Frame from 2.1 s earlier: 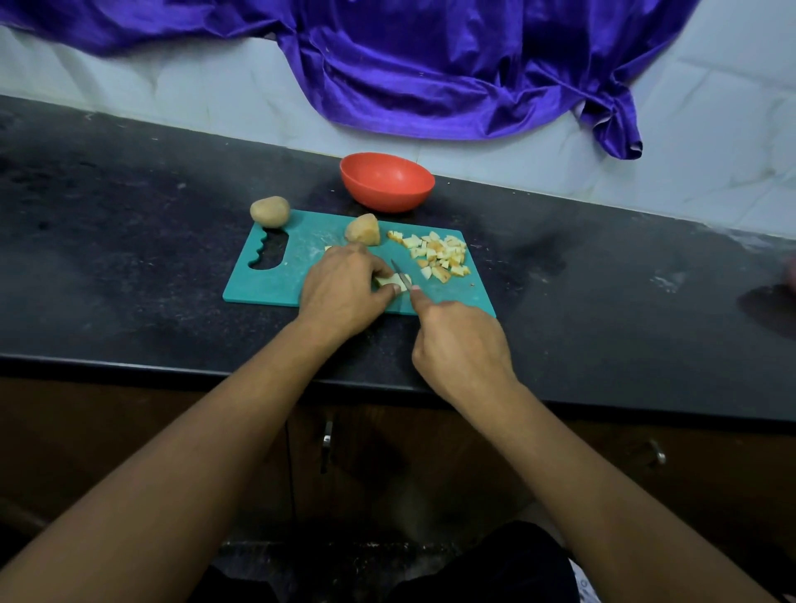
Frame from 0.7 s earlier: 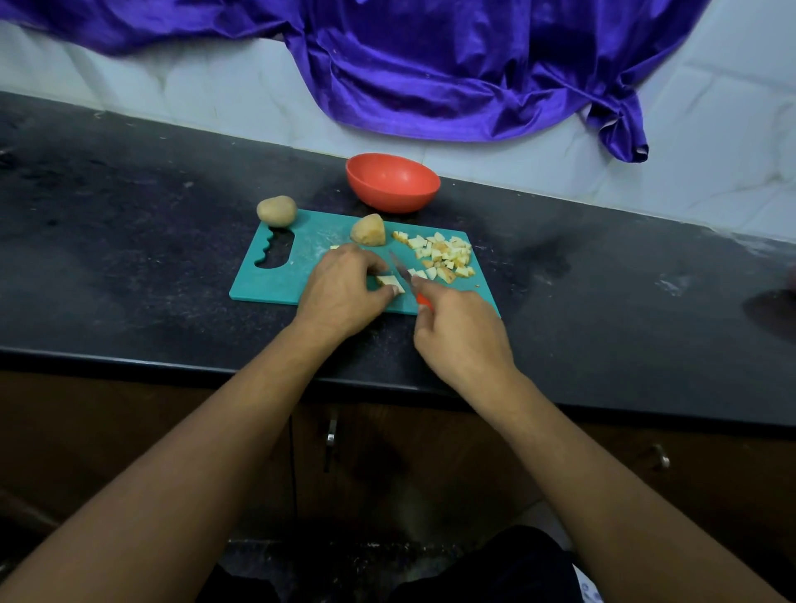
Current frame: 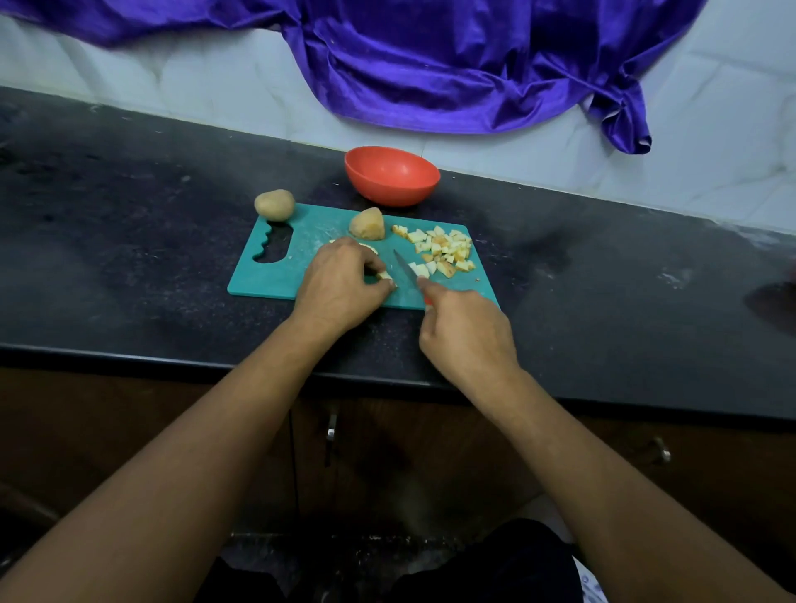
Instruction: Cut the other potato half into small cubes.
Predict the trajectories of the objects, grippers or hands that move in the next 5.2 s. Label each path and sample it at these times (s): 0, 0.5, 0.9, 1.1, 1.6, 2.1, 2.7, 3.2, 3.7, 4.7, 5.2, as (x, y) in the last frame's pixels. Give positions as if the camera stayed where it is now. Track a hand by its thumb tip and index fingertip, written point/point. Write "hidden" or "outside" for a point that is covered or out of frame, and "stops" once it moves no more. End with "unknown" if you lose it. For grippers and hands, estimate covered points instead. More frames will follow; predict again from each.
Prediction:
orange-handled knife: (415, 279) (396, 287) (392, 283) (411, 281) (383, 288) (430, 277) (433, 278) (436, 280) (408, 280) (398, 265) (397, 278)
bunch of potato strips: (386, 277) (381, 277) (385, 279) (381, 278) (379, 277) (416, 270) (419, 271) (419, 271) hidden hidden hidden
stack of potato slices: hidden hidden hidden hidden (345, 251) (348, 247) (386, 280) stops
left hand: (391, 277)/(381, 266) (380, 279)/(376, 252) (375, 279)/(375, 252) (372, 278)/(376, 252) (336, 265)/(357, 234) (359, 250)/(340, 219) (381, 289)/(404, 262) (397, 277)/(387, 262) (389, 285)/(383, 272) stops
right hand: (426, 300)/(419, 261) (404, 299)/(395, 264) (408, 312)/(399, 268) (423, 299)/(415, 264) (404, 308)/(388, 272) (442, 289)/(435, 257) (443, 291)/(436, 258) (446, 291)/(438, 263) (420, 290)/(409, 257) (402, 279)/(405, 264) (410, 314)/(407, 265)

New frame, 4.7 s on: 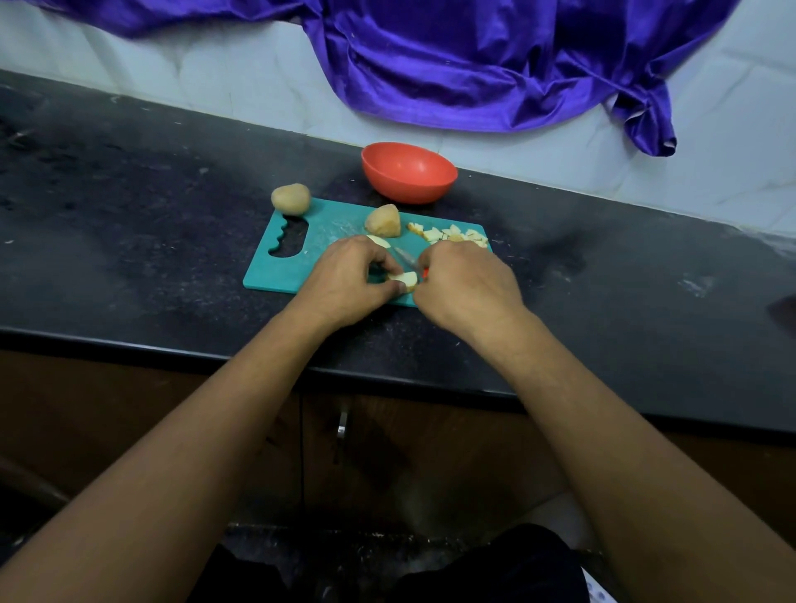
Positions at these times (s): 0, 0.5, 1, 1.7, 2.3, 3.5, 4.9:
orange-handled knife: (414, 264) (413, 276) (424, 276) (419, 294) (410, 287) (399, 280) (448, 272)
left hand: (403, 283)/(402, 272) (403, 279)/(400, 266) (402, 279)/(399, 266) (401, 279)/(396, 262) (397, 280)/(393, 264) (387, 281)/(387, 259) (384, 281)/(391, 262)
right hand: (419, 278)/(422, 263) (425, 314)/(424, 264) (438, 283)/(423, 253) (427, 305)/(420, 270) (416, 300)/(408, 260) (408, 307)/(403, 266) (455, 286)/(455, 251)

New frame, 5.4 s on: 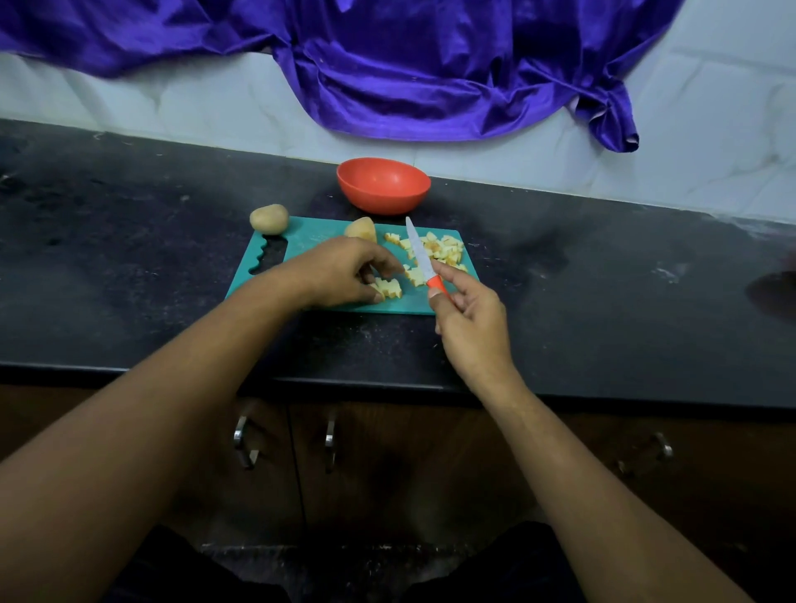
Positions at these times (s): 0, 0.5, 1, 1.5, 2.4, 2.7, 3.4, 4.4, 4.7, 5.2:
orange-handled knife: (429, 274) (429, 274) (422, 280) (396, 287) (384, 280) (383, 284) (384, 282) (395, 290) (399, 291) (385, 283)
stack of potato slices: (387, 288) (384, 286) (375, 282) stops
left hand: (379, 298)/(402, 270) (384, 295)/(398, 279) (384, 293)/(372, 264) (365, 294)/(365, 273) (370, 295)/(367, 269) (370, 295)/(366, 270) (347, 286)/(361, 269) (367, 281)/(367, 271) (373, 294)/(363, 270) (373, 289)/(366, 268)
right hand: (434, 289)/(435, 257) (435, 289)/(436, 257) (427, 291)/(426, 260) (399, 306)/(400, 270) (390, 297)/(390, 259) (388, 305)/(387, 269) (384, 310)/(391, 272) (396, 305)/(398, 266) (402, 304)/(399, 271) (388, 296)/(384, 270)

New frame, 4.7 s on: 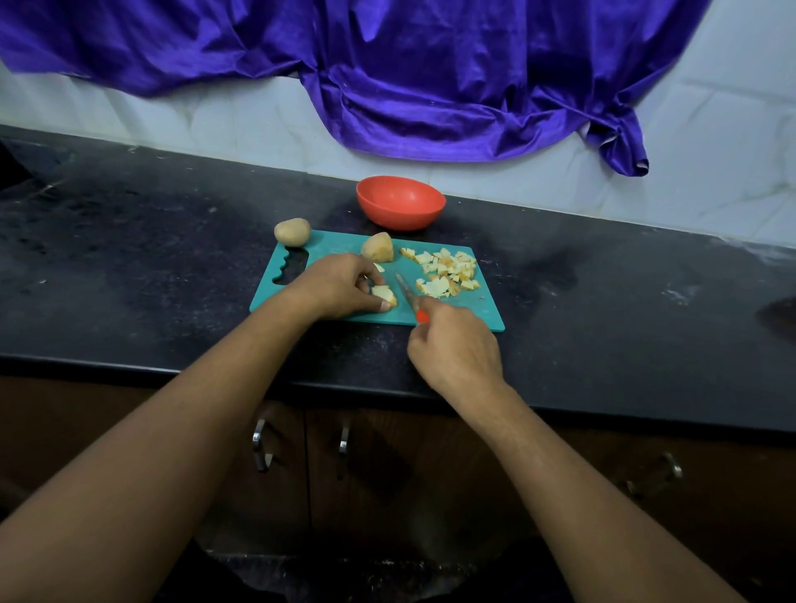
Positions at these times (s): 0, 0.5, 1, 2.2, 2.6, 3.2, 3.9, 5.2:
orange-handled knife: (415, 303) (402, 296) (393, 293) (389, 291) (397, 304) (396, 302) (441, 289) (436, 287)
stack of potato slices: (384, 295) (387, 292) (384, 293) (383, 292) (386, 293) (382, 296) (431, 276) hidden
half-round potato slice: (378, 267) (378, 267) (378, 267) (378, 267) (378, 267) (378, 267) (368, 269) (385, 291)
left hand: (390, 306)/(380, 283) (390, 301)/(383, 281) (389, 298)/(383, 280) (386, 298)/(379, 281) (385, 296)/(377, 279) (370, 288)/(371, 271) (352, 282)/(364, 266) (384, 293)/(378, 281)
right hand: (418, 316)/(416, 284) (405, 308)/(402, 284) (398, 320)/(394, 276) (397, 321)/(392, 278) (408, 326)/(403, 287) (403, 309)/(394, 276) (458, 298)/(441, 271) (446, 297)/(438, 268)

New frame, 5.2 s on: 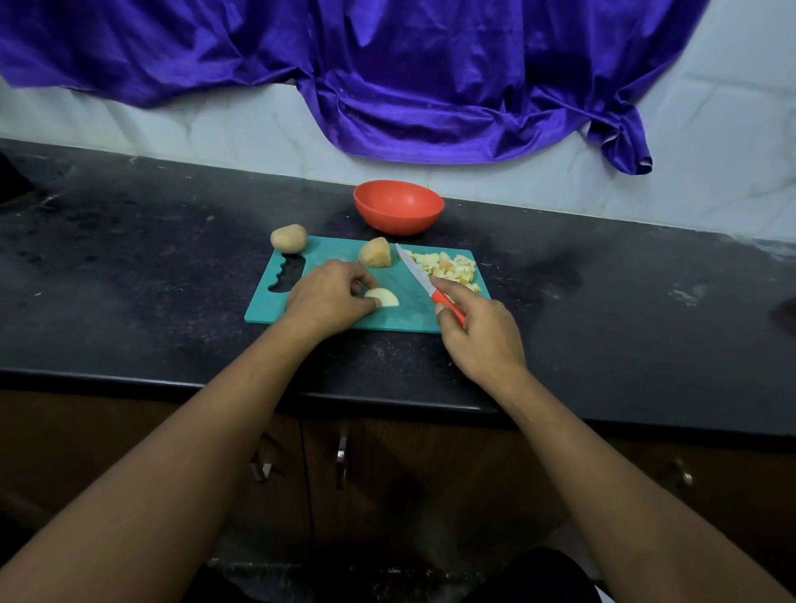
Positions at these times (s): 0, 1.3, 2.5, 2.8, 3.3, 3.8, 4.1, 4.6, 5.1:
orange-handled knife: (433, 292) (425, 298) (395, 312) (386, 308) (376, 304) (390, 308) (375, 310) (374, 308) (402, 303)
left hand: (380, 299)/(374, 287) (371, 296)/(372, 278) (376, 300)/(371, 294) (370, 298)/(372, 296) (369, 299)/(371, 297) (368, 299)/(366, 286) stops
right hand: (444, 302)/(435, 273) (434, 311)/(428, 282) (398, 324)/(394, 289) (390, 318)/(381, 280) (385, 329)/(380, 286) (395, 321)/(388, 284) (380, 321)/(372, 285) (382, 333)/(375, 292) (410, 313)/(402, 284)

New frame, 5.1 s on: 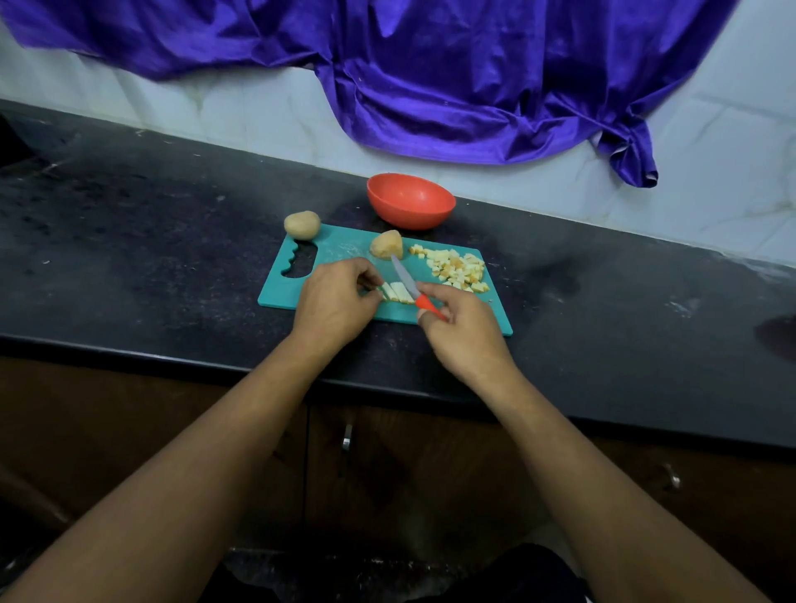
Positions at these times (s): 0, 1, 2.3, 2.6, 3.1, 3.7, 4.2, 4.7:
orange-handled knife: (417, 296) (434, 291) (416, 305) (413, 304) (403, 300) (403, 295) (392, 291) (402, 293)
half-round potato slice: (397, 292) (393, 292) (387, 292) (386, 292) (382, 290) stops
left hand: (376, 291)/(379, 282) (379, 297)/(404, 283) (395, 290)/(388, 277) (392, 290)/(386, 278) (383, 291)/(382, 279) (388, 290)/(380, 267) (387, 291)/(380, 271) (376, 293)/(376, 265)
right hand: (425, 306)/(417, 278) (439, 307)/(434, 272) (423, 316)/(416, 281) (420, 314)/(413, 280) (404, 317)/(403, 281) (404, 304)/(398, 270) (398, 319)/(393, 277) (407, 307)/(399, 270)

